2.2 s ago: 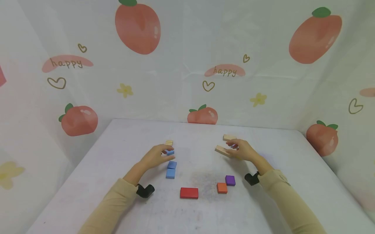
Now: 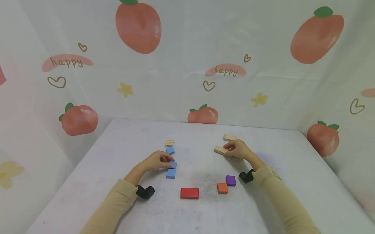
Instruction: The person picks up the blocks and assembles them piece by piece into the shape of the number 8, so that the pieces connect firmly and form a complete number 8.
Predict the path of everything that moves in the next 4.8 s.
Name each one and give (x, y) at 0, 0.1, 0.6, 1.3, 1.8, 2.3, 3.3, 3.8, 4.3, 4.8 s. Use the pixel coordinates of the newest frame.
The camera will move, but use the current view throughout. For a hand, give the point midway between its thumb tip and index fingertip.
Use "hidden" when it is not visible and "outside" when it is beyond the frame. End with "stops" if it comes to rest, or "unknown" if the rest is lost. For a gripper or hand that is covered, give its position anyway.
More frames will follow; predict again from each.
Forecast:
long plain wooden block: (222, 151) (222, 151) (219, 151) (212, 152) (209, 154) (206, 157) stops
right hand: (223, 152) (223, 151) (220, 151) (213, 153) (210, 155) (206, 157) (208, 159) (213, 161) stops

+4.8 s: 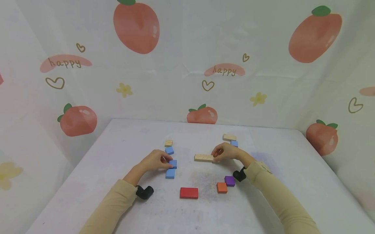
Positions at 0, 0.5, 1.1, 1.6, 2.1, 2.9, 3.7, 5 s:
small blue block: (173, 164) (177, 158) (184, 153) (188, 151) (189, 151) stops
left hand: (170, 165) (174, 160) (183, 154) (185, 152) (187, 152) (190, 152) (190, 152) (172, 159)

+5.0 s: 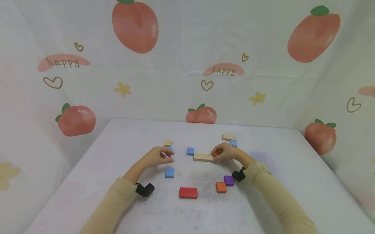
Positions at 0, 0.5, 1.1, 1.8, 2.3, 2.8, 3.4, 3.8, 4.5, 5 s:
small blue block: (169, 173) (169, 173) (170, 172) (174, 167) (180, 165) (184, 164) (188, 162) stops
left hand: (171, 159) (165, 172) (165, 174) (169, 169) (176, 166) (180, 165) (184, 164) stops

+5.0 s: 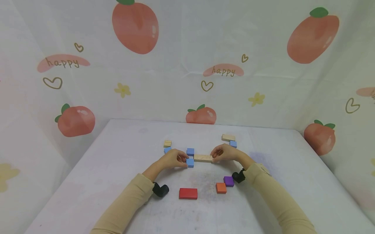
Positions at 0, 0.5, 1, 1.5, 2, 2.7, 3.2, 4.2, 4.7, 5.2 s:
small yellow block: hidden hidden (238, 156) (239, 155) (238, 154) (237, 154) (232, 153) (222, 153) (219, 153) (216, 153)
right hand: (211, 160) (216, 155) (233, 151) (240, 155) (239, 157) (238, 156) (233, 155) (223, 154) (219, 155) (217, 155)

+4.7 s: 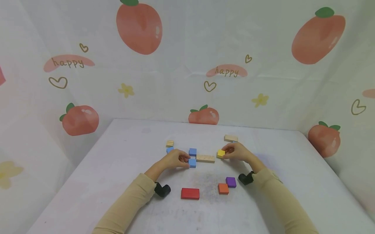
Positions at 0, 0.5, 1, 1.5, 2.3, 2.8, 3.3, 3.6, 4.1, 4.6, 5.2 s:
right hand: (222, 156) (220, 155) (218, 156) (218, 156) (218, 156) (218, 156) (217, 156) (221, 154) (226, 159) (229, 171) (230, 183)

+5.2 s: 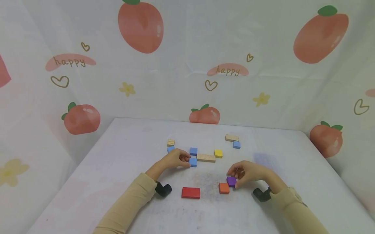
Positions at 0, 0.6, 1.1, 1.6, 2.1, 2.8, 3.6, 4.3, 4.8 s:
small purple block: (231, 181) (232, 181) (232, 180) (231, 179) (226, 173) (221, 167) stops
right hand: (231, 183) (232, 184) (232, 184) (231, 183) (227, 175) (221, 169) stops

